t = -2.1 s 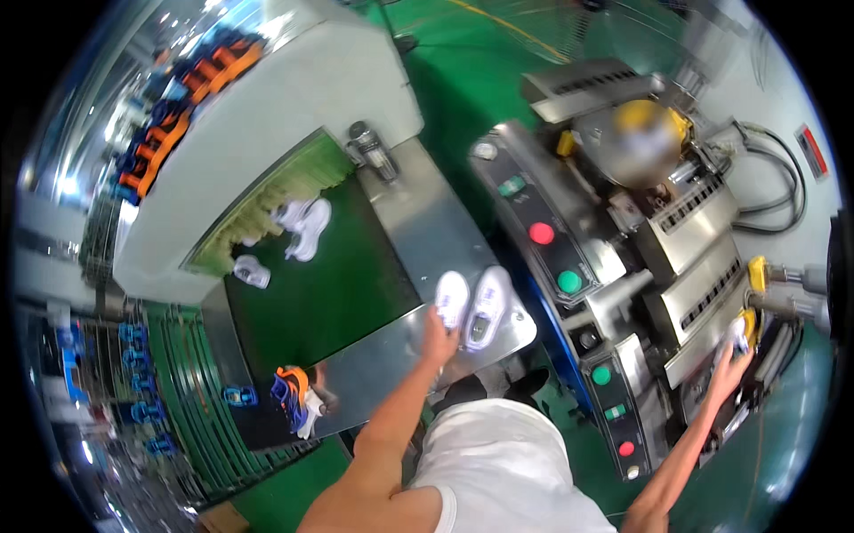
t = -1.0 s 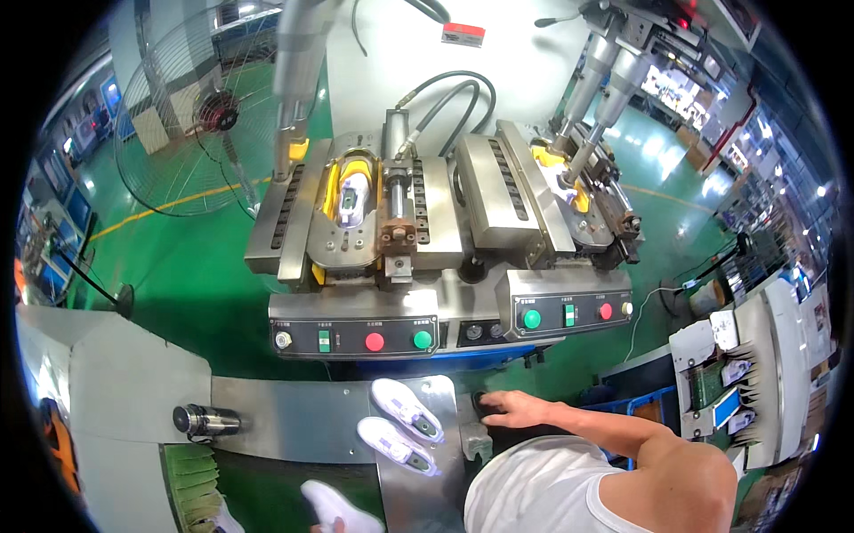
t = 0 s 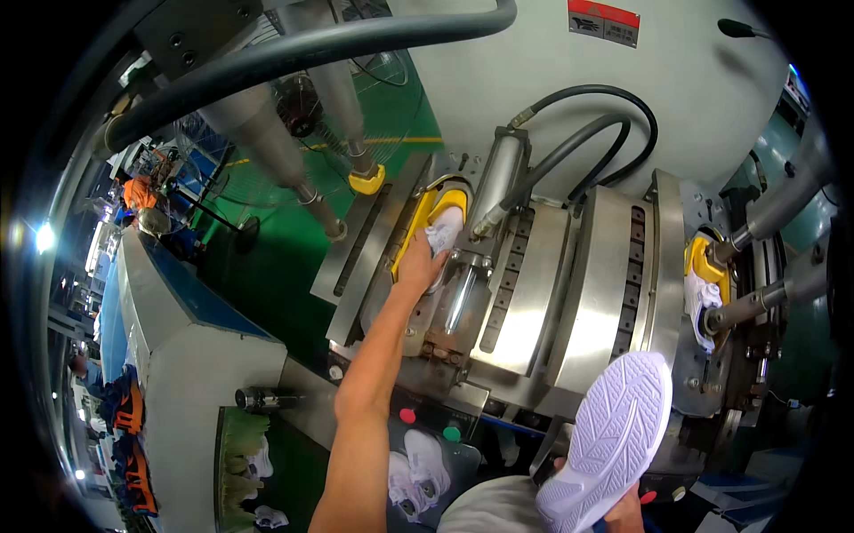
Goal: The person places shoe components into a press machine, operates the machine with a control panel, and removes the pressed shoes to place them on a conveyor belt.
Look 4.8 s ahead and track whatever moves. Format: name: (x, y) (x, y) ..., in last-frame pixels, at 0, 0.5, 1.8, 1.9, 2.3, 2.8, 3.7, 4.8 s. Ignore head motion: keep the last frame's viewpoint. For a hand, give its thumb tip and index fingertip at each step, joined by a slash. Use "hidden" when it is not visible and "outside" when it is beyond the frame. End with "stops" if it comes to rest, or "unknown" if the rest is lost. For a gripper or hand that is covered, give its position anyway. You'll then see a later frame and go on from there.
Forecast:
white sneaker: (403, 485) (403, 485) (403, 485) (403, 485) (409, 470) (418, 499) outside hidden
white sneaker: (442, 237) (357, 311) (395, 481) (395, 486) (384, 490) (378, 494) outside hidden
white sneaker: (607, 442) (479, 339) (426, 253) (426, 253) (426, 253) hidden hidden hidden
left hand: (443, 251)/(420, 232) (354, 335)/(328, 309) (418, 496)/(394, 491) (419, 500)/(394, 491) (407, 511)/(382, 499) (398, 519)/(374, 497) outside (379, 517)/(372, 511)
right hand: (604, 473)/(588, 422) (482, 365)/(495, 335) (454, 421)/(444, 391) (458, 427)/(446, 396) (410, 483)/(421, 459) (418, 514)/(440, 489) outside outside/(565, 521)

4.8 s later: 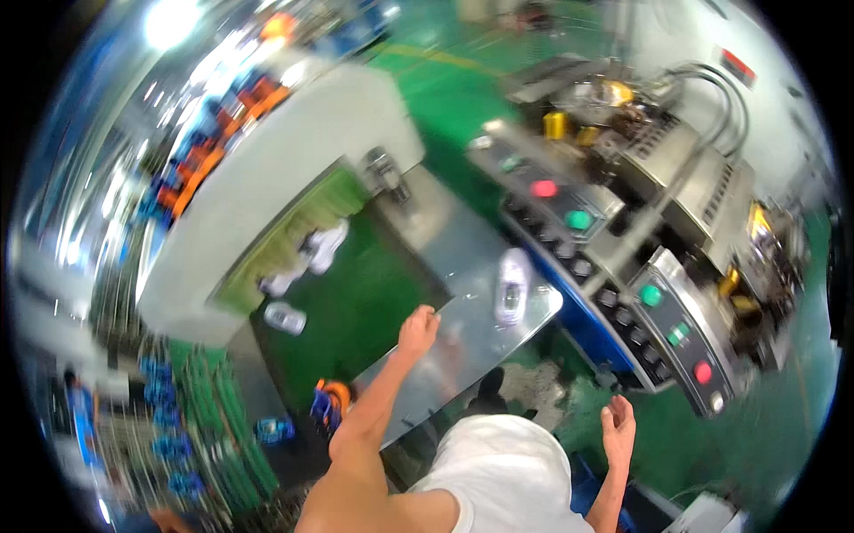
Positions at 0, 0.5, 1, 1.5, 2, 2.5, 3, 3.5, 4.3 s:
white sneaker: hidden hidden hidden (756, 245) (756, 245) (739, 259) (751, 246) (547, 282) (503, 309)
white sneaker: (284, 317) (313, 326) (358, 327) (529, 267) (680, 377) (681, 403) (710, 383) (724, 263) (734, 277)
left hand: (445, 320)/(439, 312) (304, 322)/(285, 314) (334, 313)/(331, 309) (564, 284)/(578, 259) (727, 252)/(733, 230) (732, 256)/(727, 236) (744, 239)/(737, 217) (517, 309)/(508, 279) (492, 305)/(481, 280)
right hand: (609, 412)/(621, 398) (608, 426)/(613, 427) (521, 361)/(529, 354) (540, 313)/(559, 286) (711, 393)/(708, 365) (711, 407)/(712, 397) (729, 379)/(735, 381) (724, 256)/(737, 263) (732, 264)/(743, 276)

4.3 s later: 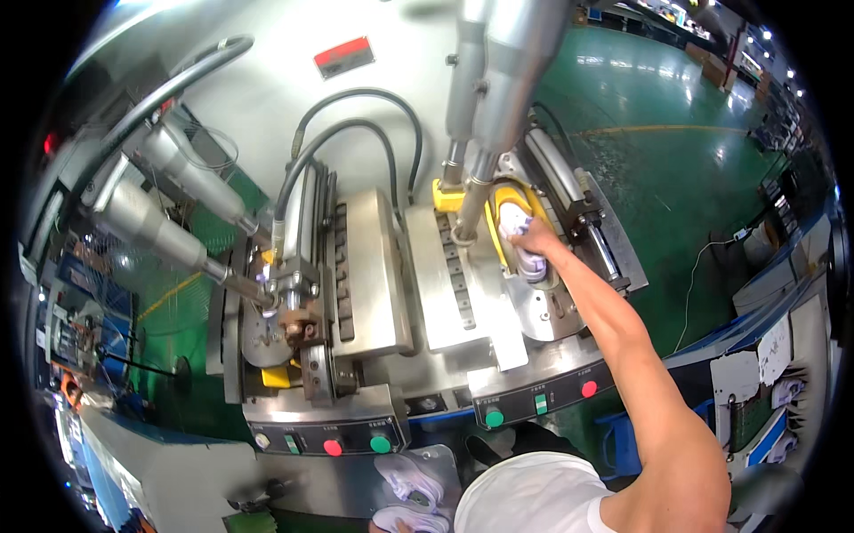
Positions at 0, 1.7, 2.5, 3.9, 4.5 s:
white sneaker: (411, 521) (379, 529) stops
white sneaker: (523, 240) (500, 224) stops
right hand: (511, 241)/(530, 226) (462, 48)/(462, 29) (449, 507)/(428, 473) (595, 447)/(599, 441) (471, 502)/(472, 490)

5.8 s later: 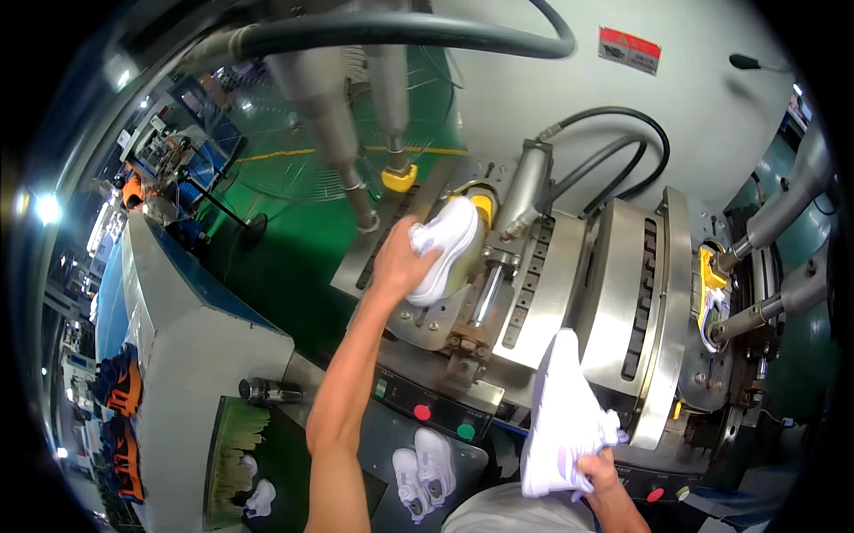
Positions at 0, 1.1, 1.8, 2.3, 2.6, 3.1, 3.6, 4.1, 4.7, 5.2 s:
white sneaker: (410, 484) (410, 484) (410, 484) (417, 505) outside hidden hidden hidden hidden hidden
white sneaker: (443, 248) (394, 487) (385, 501) (380, 505) (491, 520) outside hidden hidden hidden hidden
white sneaker: (567, 420) (485, 218) (463, 222) (463, 222) (463, 222) hidden hidden hidden hidden hidden
white sneaker: (260, 498) (260, 498) (260, 498) (260, 498) (260, 498) (260, 498) (260, 498) (260, 498) (288, 517) (363, 532)
left hand: (437, 254)/(413, 224) (414, 505)/(388, 503) (391, 515)/(381, 508) (386, 520)/(376, 506) outside/(476, 518) outside unknown
right hand: (576, 461)/(574, 411) (466, 212)/(471, 214) (421, 496)/(425, 462) (425, 514)/(440, 495) outside unknown

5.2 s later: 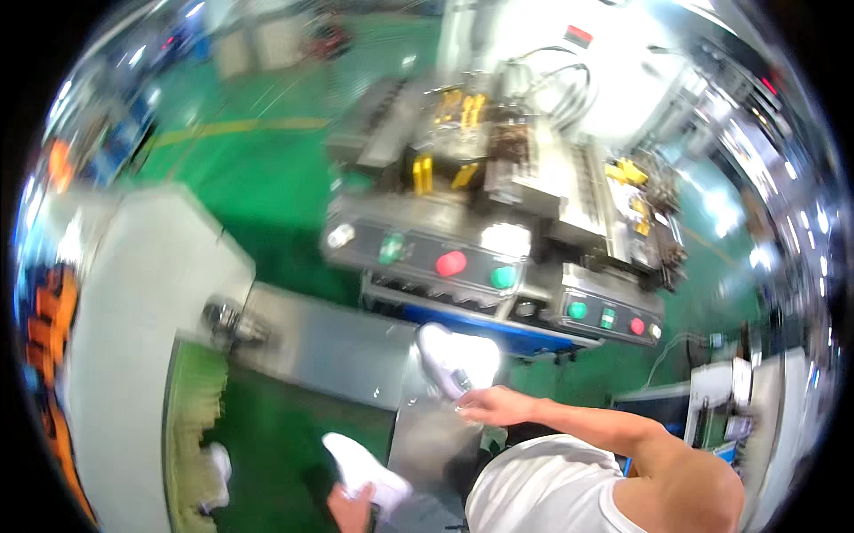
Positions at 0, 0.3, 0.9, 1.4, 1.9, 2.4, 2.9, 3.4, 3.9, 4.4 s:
white sneaker: (700, 214) (700, 214) (635, 207) (664, 206) (511, 388) (439, 404) (433, 387) (430, 381) stops
white sneaker: (366, 476) (543, 399) (670, 348) (680, 285) (602, 218) (616, 209) (636, 203) stops
white sneaker: (215, 477) (215, 477) (215, 477) (215, 477) (215, 477) (215, 477) (215, 477) (215, 477) (307, 461) (545, 387)
left hand: (370, 488)/(348, 480) (540, 402)/(533, 358) (618, 221)/(606, 196) (636, 216)/(622, 189) (489, 440)/(447, 424) (438, 412)/(407, 419) (444, 396)/(411, 388) (231, 500)/(220, 488) (310, 495)/(298, 492) (467, 392)/(443, 359)
right hand: (468, 413)/(468, 405) (558, 369)/(524, 392) (680, 366)/(660, 349) (680, 299)/(679, 292) (596, 214)/(609, 212) (614, 196)/(618, 186) (568, 330)/(567, 291) (626, 424)/(638, 418) (549, 423)/(556, 412) (507, 398)/(466, 406)

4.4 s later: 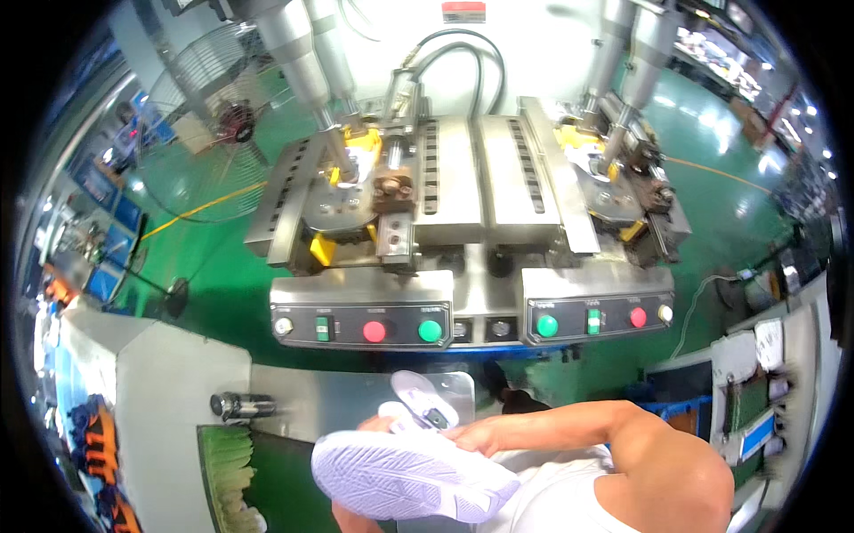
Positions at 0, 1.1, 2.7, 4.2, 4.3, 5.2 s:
white sneaker: (400, 417) (400, 417) (400, 417) (429, 441) (448, 442) (705, 476)
white sneaker: (355, 165) (367, 174) (396, 457) (363, 486) (383, 471) (733, 439)
white sneaker: (414, 476) (493, 148) (394, 175) hidden hidden hidden
left hand: (388, 460)/(367, 430) (360, 215)/(345, 197) (435, 464)/(415, 474) (402, 496)/(371, 485) (418, 488)/(388, 472) (694, 456)/(709, 418)
right hand: (445, 455)/(419, 459) (549, 294)/(506, 273) (380, 184)/(391, 180) (429, 457)/(437, 437) (449, 463)/(458, 440) (702, 488)/(707, 487)

